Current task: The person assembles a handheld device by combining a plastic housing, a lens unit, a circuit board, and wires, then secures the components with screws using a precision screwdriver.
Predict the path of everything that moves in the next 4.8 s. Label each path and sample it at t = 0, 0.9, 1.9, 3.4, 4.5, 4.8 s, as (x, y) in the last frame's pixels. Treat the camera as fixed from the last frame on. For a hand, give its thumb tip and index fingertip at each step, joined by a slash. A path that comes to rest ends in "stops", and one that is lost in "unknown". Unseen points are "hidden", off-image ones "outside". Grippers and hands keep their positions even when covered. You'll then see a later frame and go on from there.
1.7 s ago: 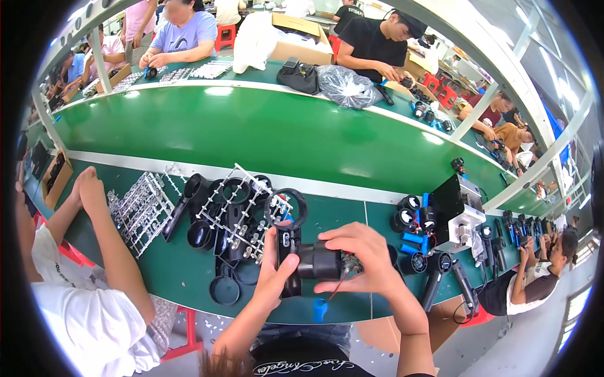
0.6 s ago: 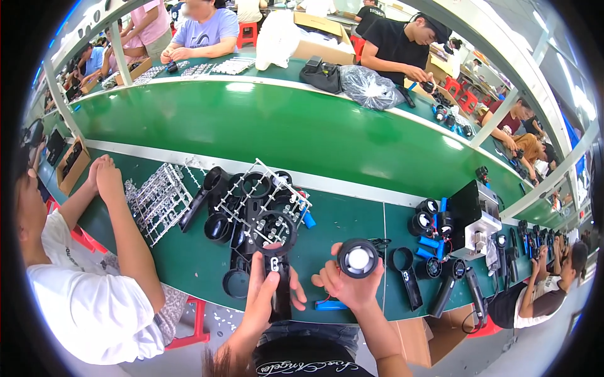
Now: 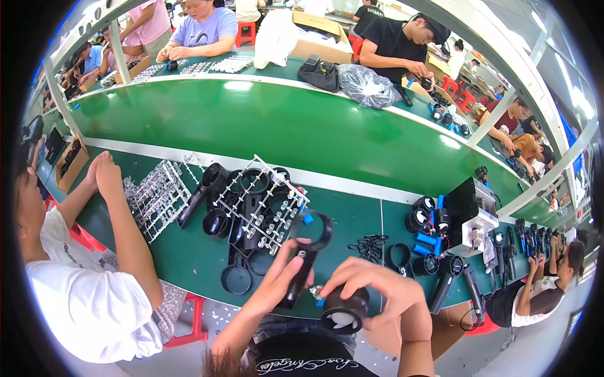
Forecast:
black plastic handle housing with ring: (303, 257) (341, 274) (335, 294) (340, 286) (341, 292) (340, 295)
black cylindrical fan unit with wired circuit board and blue battery: (344, 309) (379, 297) (375, 266) (362, 257) (373, 266) (367, 264)
left hand: (300, 259)/(307, 243) (337, 259)/(353, 264) (345, 273)/(355, 280) (346, 280)/(349, 269) (337, 274)/(354, 276) (343, 277)/(354, 274)
right hand: (359, 326)/(340, 298) (412, 286)/(387, 309) (400, 274)/(366, 271) (368, 241)/(351, 235) (382, 294)/(371, 263) (375, 291)/(364, 262)

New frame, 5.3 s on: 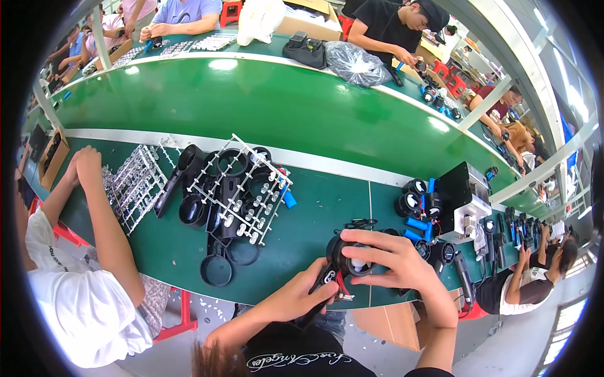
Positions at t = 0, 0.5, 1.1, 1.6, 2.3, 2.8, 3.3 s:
black plastic handle housing with ring: (327, 281) (327, 281) (323, 282) (316, 260) (324, 273) stops
black cylindrical fan unit with wired circuit board and blue battery: (351, 255) (343, 259) (343, 246) (329, 221) (335, 227) stops
left hand: (337, 283)/(340, 268) (341, 290)/(327, 265) (320, 263)/(333, 259) (304, 237)/(325, 236) (322, 260)/(323, 243) (336, 271)/(327, 248) (341, 275)/(331, 251)
right hand: (357, 284)/(347, 247) (353, 234)/(334, 241) (356, 221)/(336, 217) (326, 288)/(326, 279) (346, 272)/(346, 266) (350, 279)/(346, 276) (343, 284)/(352, 273)

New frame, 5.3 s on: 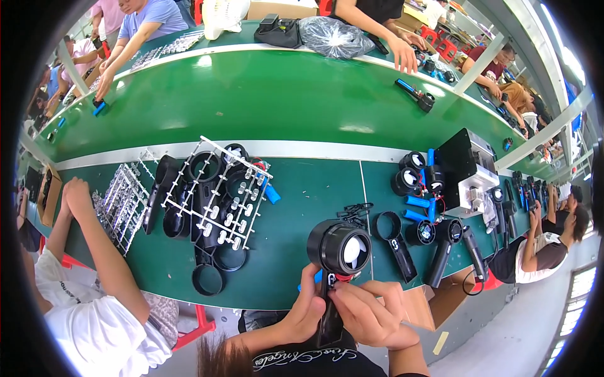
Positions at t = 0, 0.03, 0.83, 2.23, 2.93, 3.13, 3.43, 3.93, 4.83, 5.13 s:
black plastic handle housing with ring: (328, 300) (328, 300) (327, 302) (307, 279) (309, 275) (314, 275) (315, 277) (323, 279) (317, 280) (319, 283)
black cylindrical fan unit with wired circuit board and blue battery: (340, 248) (340, 248) (339, 252) (310, 236) (311, 231) (318, 231) (321, 231) (335, 236) (326, 237) (328, 238)
left hand: (321, 303)/(323, 258) (321, 303)/(323, 258) (321, 307)/(320, 260) (302, 267)/(312, 254) (306, 260)/(309, 247) (310, 261)/(314, 247) (312, 260)/(314, 243) (325, 266)/(325, 249) (314, 258)/(321, 242) (311, 263)/(320, 239)
right hand: (345, 300)/(340, 295) (345, 299)/(341, 293) (342, 301)/(340, 297) (330, 268)/(329, 252) (328, 273)/(325, 265) (331, 268)/(329, 253) (330, 271)/(331, 257) (341, 272)/(345, 264) (330, 275)/(332, 269) (331, 275)/(335, 267)

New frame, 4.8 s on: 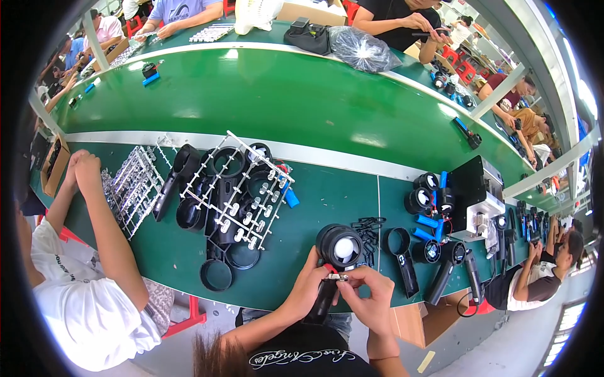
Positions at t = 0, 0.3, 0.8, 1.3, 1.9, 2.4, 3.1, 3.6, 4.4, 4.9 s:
black plastic handle housing with ring: (327, 287) (328, 289) (336, 297) (337, 302) (340, 307) (341, 306) (341, 303) (336, 299) (327, 290) (331, 292)
black cylindrical fan unit with wired circuit board and blue battery: (340, 246) (342, 247) (346, 252) (347, 253) (340, 261) (344, 255) (344, 250) (332, 245) (344, 225) (339, 232)
left hand: (327, 265)/(334, 250) (324, 269)/(334, 247) (329, 282)/(338, 262) (330, 289)/(336, 263) (329, 299)/(329, 265) (334, 298)/(330, 266) (331, 292)/(336, 266) (325, 292)/(325, 261) (324, 259)/(343, 247) (326, 274)/(331, 244)
right hand: (340, 283)/(343, 277) (342, 282)/(347, 275) (347, 290)/(354, 284) (349, 294)/(353, 286) (351, 303)/(354, 295) (356, 299)/(355, 289) (357, 293)/(360, 282) (351, 293)/(351, 277) (341, 296)/(356, 254) (351, 295)/(346, 279)

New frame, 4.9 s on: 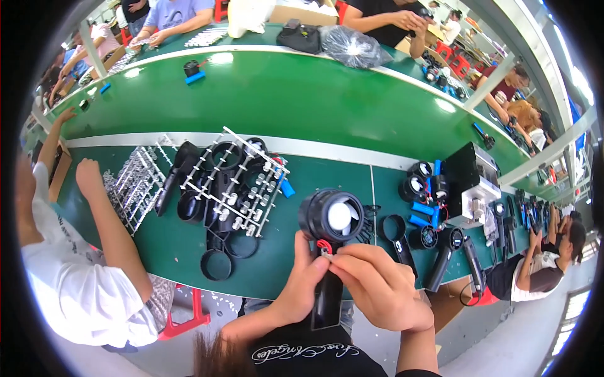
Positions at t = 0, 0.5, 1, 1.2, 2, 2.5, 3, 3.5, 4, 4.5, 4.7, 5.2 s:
black plastic handle housing with ring: (328, 275) (323, 288) (327, 300) (327, 302) (328, 284) (331, 268) (335, 262) (325, 259) (297, 281) (311, 238) (317, 237) (314, 231)
black cylindrical fan unit with wired circuit board and blue battery: (333, 216) (321, 231) (329, 243) (332, 244) (330, 228) (331, 205) (338, 197) (335, 192) (297, 216) (299, 185) (303, 186) (292, 187)
left hand: (322, 256)/(326, 229) (323, 283)/(308, 247) (328, 296)/(314, 258) (331, 298)/(319, 260) (329, 279)/(318, 245) (329, 260)/(334, 232) (324, 229)/(354, 237) (318, 226)/(337, 220) (310, 273)/(302, 216) (311, 228)/(300, 199) (312, 226)/(303, 203) (314, 223)/(305, 210)
right hand: (347, 276)/(340, 258) (346, 283)/(334, 270) (351, 298)/(347, 286) (352, 300)/(348, 289) (346, 277)/(330, 268) (348, 248)/(340, 241) (352, 232)/(346, 225) (348, 244)/(349, 218) (305, 284)/(307, 259) (329, 283)/(350, 268) (317, 263)/(332, 253) (316, 268)/(335, 244)

